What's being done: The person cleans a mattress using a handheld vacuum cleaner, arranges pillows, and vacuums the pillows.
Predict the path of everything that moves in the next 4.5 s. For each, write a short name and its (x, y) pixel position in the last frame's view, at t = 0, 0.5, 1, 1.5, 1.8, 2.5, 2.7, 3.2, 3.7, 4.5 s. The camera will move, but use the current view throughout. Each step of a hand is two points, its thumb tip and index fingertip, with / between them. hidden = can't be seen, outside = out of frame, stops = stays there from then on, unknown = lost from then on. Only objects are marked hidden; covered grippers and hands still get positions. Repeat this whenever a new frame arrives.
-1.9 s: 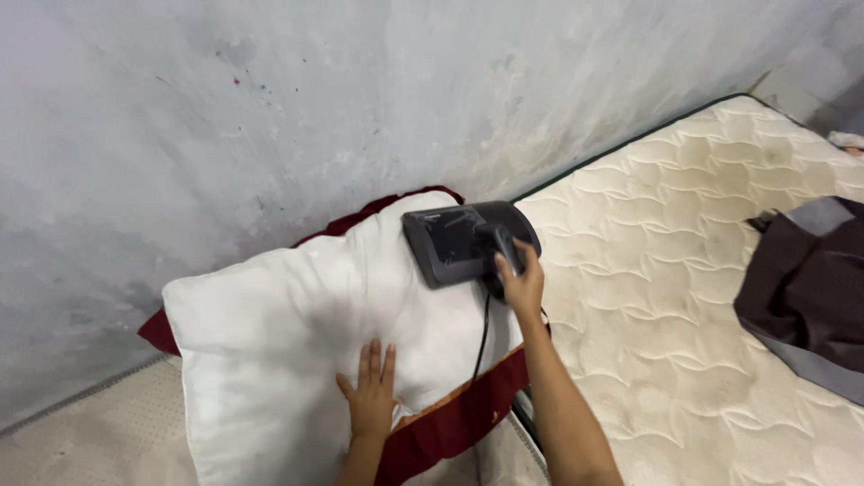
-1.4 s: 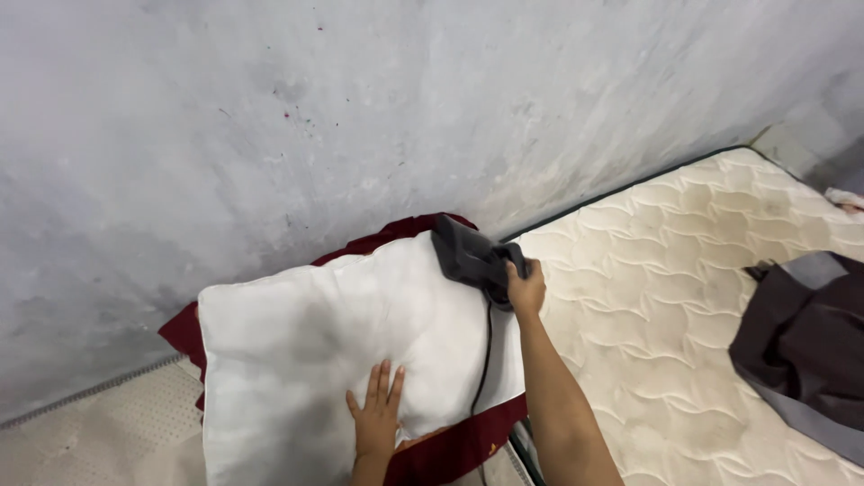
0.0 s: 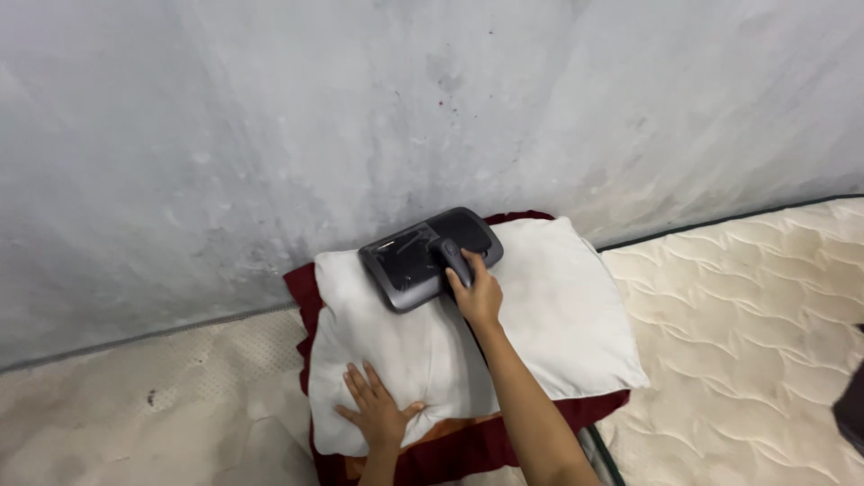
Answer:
black handheld vacuum cleaner: (431, 258) (470, 296) (510, 367) (364, 373) (336, 351) (484, 286) (515, 298) (541, 348) (562, 394) (666, 434)
white pillow: (459, 335) (459, 335) (443, 342) (472, 343) (472, 343) (465, 354) (462, 358) (465, 378) (480, 373) (481, 371)
left hand: (429, 408)/(365, 364) (414, 428)/(355, 369) (351, 419)/(338, 415) (328, 429)/(332, 416) (317, 428)/(319, 423) (307, 428)/(307, 425) (305, 429)/(304, 426) (438, 373)/(425, 332) (444, 372)/(432, 330) (442, 366)/(425, 324)
right hand: (449, 272)/(465, 254) (496, 322)/(513, 301) (534, 412)/(554, 380) (390, 409)/(387, 375) (358, 376)/(343, 345) (510, 301)/(522, 276) (544, 314)/(558, 291) (563, 397)/(587, 373) (597, 443)/(612, 413) (708, 484)/(733, 462)

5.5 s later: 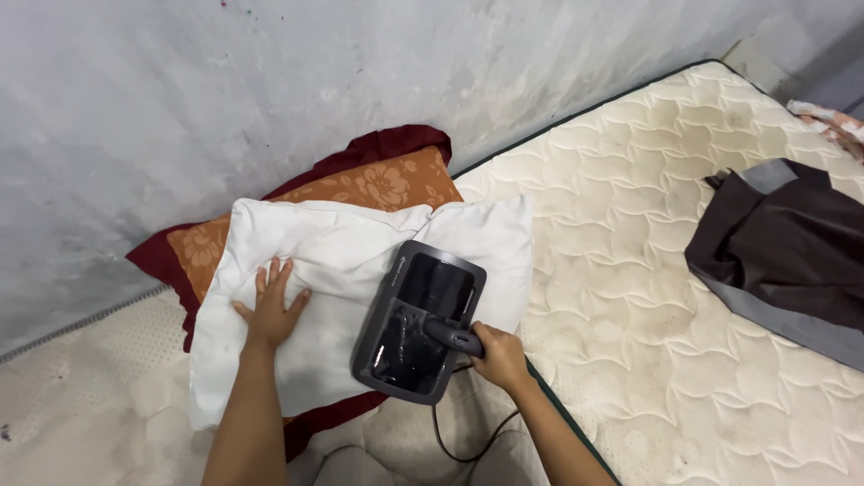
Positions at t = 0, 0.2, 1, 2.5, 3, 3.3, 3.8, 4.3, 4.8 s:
black handheld vacuum cleaner: (420, 321) (440, 333) (502, 335) (516, 251) (596, 332) (612, 364) (588, 375) (562, 367) (553, 357)
left hand: (309, 294)/(289, 264) (310, 293)/(289, 263) (306, 291)/(286, 262) (302, 294)/(281, 265) (371, 296)/(360, 271) (524, 337)/(517, 302) (572, 354)/(564, 310) (577, 367)/(566, 317) (615, 427)/(617, 375)
right hand: (473, 349)/(472, 331) (499, 354)/(493, 337) (543, 362)/(550, 357) (538, 283)/(544, 278) (578, 368)/(585, 376) (580, 399)/(585, 407) (576, 411)/(567, 414) (559, 398)/(545, 395) (580, 400)/(585, 365)

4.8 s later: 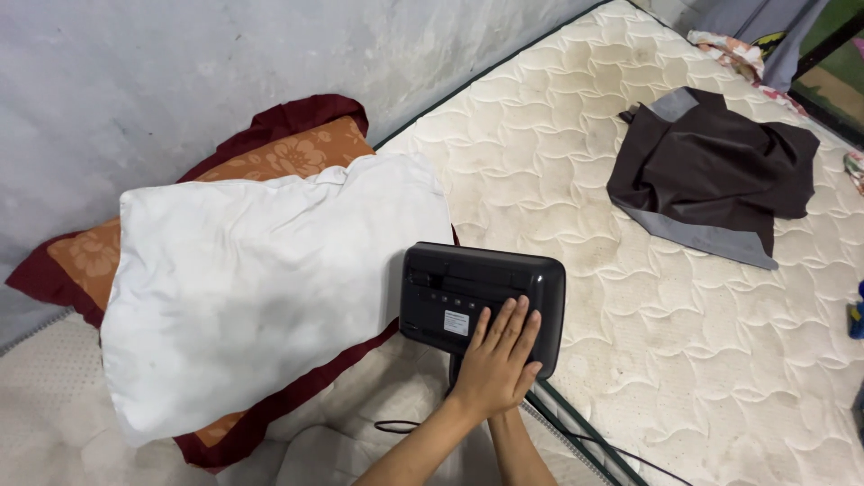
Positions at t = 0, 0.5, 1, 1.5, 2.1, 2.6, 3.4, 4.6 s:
black handheld vacuum cleaner: (482, 309) (487, 308) (495, 307) (526, 304) (527, 302) (370, 320) (334, 327) (292, 332)
white pillow: (270, 286) (270, 286) (270, 286) (270, 267) (101, 243) (173, 366) (144, 365) (97, 347)
left hand: (537, 363)/(533, 314) (474, 345)/(461, 302) (383, 317)/(364, 276) (343, 210)/(344, 192) (78, 317)/(76, 296) (176, 416)/(109, 432) (274, 241)/(240, 217) (240, 393)/(158, 364)
right hand: (510, 345)/(514, 310) (487, 348)/(484, 354) (492, 351)/(492, 353) (509, 349)/(512, 355) (523, 346)/(525, 352) (412, 355)/(420, 339) (366, 366)/(371, 349) (309, 380)/(330, 358)

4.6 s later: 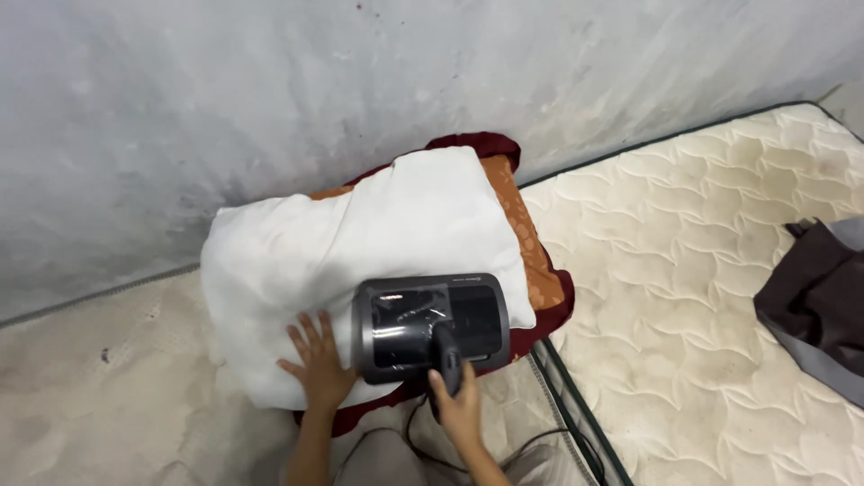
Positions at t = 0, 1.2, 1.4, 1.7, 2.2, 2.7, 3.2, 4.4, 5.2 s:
black handheld vacuum cleaner: (432, 328) (471, 211) (504, 232) (551, 290) (400, 218) (448, 279) (497, 327) (471, 267) (531, 354)
left hand: (366, 363)/(321, 313) (382, 358)/(332, 313) (383, 358)/(332, 312) (383, 355)/(330, 305) (347, 268)/(328, 239) (350, 271)/(329, 240) (349, 269)/(328, 236) (378, 248)/(363, 219) (363, 250)/(352, 223)
right hand: (436, 376)/(454, 364) (490, 224)/(511, 221) (524, 244)/(542, 243) (562, 309)/(572, 300) (416, 236)/(433, 213) (472, 309)/(488, 280) (525, 351)/(538, 329) (499, 287)/(510, 269) (548, 378)/(565, 358)

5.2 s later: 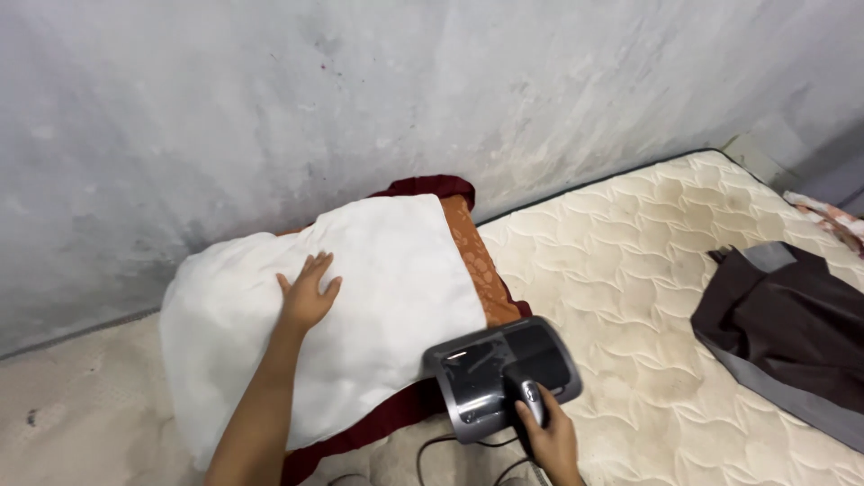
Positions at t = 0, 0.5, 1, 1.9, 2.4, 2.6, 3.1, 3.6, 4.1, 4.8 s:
black handheld vacuum cleaner: (502, 378) (313, 250) (324, 298) (423, 395) (509, 351) (583, 341) (652, 350) (324, 266) (302, 300) (429, 366)
white pillow: (327, 324) (327, 324) (327, 324) (327, 324) (350, 279) (430, 171) (419, 245) (412, 298) (398, 294) (383, 272)
left hand: (338, 280)/(328, 254) (261, 311)/(251, 279) (252, 305)/(257, 292) (235, 365)/(194, 373) (327, 273)/(302, 243) (399, 173)/(379, 129) (276, 232)/(241, 231) (249, 309)/(255, 306) (222, 326)/(227, 326) (229, 295)/(210, 291)
right hand: (518, 400)/(533, 381) (334, 274)/(352, 247) (343, 318)/(356, 287) (436, 429)/(439, 386) (534, 390)/(555, 366) (602, 385)/(621, 368) (650, 393)/(677, 380) (360, 300)/(366, 257) (330, 323)/(323, 284) (452, 389)/(450, 345)

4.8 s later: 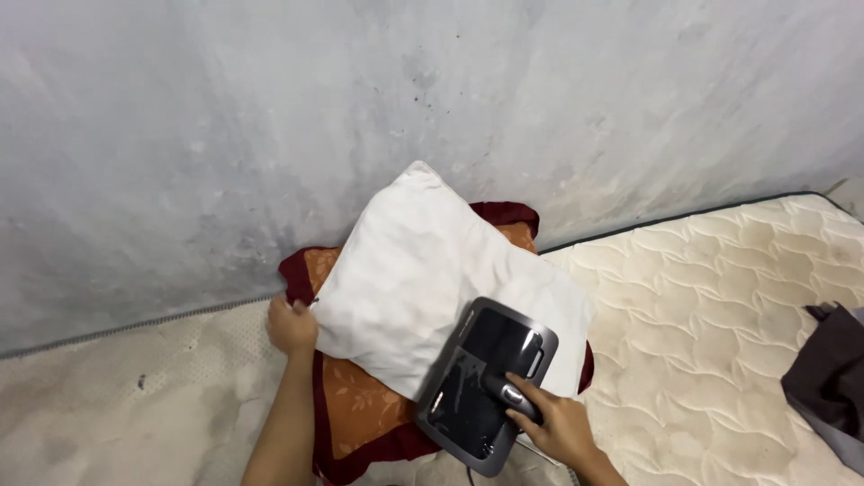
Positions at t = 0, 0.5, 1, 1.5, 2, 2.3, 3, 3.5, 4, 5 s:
black handheld vacuum cleaner: (487, 386) (408, 242) (473, 274) (571, 348) (439, 336) (482, 379) (579, 435) (642, 459) (541, 378) (476, 367)
white pillow: (443, 290) (459, 317) (457, 320) (444, 310) (456, 301) (456, 301) (456, 301) (451, 297) (131, 340) (83, 423)
left hand: (301, 300)/(286, 294) (360, 288)/(337, 261) (345, 283)/(331, 276) (346, 283)/(321, 264) (360, 325)/(350, 304) (365, 319)/(348, 297) (386, 342)/(343, 345) (438, 308)/(452, 302) (56, 376)/(87, 340) (206, 479)/outside
right hand: (510, 412)/(509, 368) (433, 251)/(440, 226) (506, 280)/(516, 262) (589, 363)/(602, 348) (466, 370)/(466, 333) (511, 418)/(512, 381) (601, 465)/(616, 456) outside (562, 424)/(570, 421) (489, 414)/(507, 394)

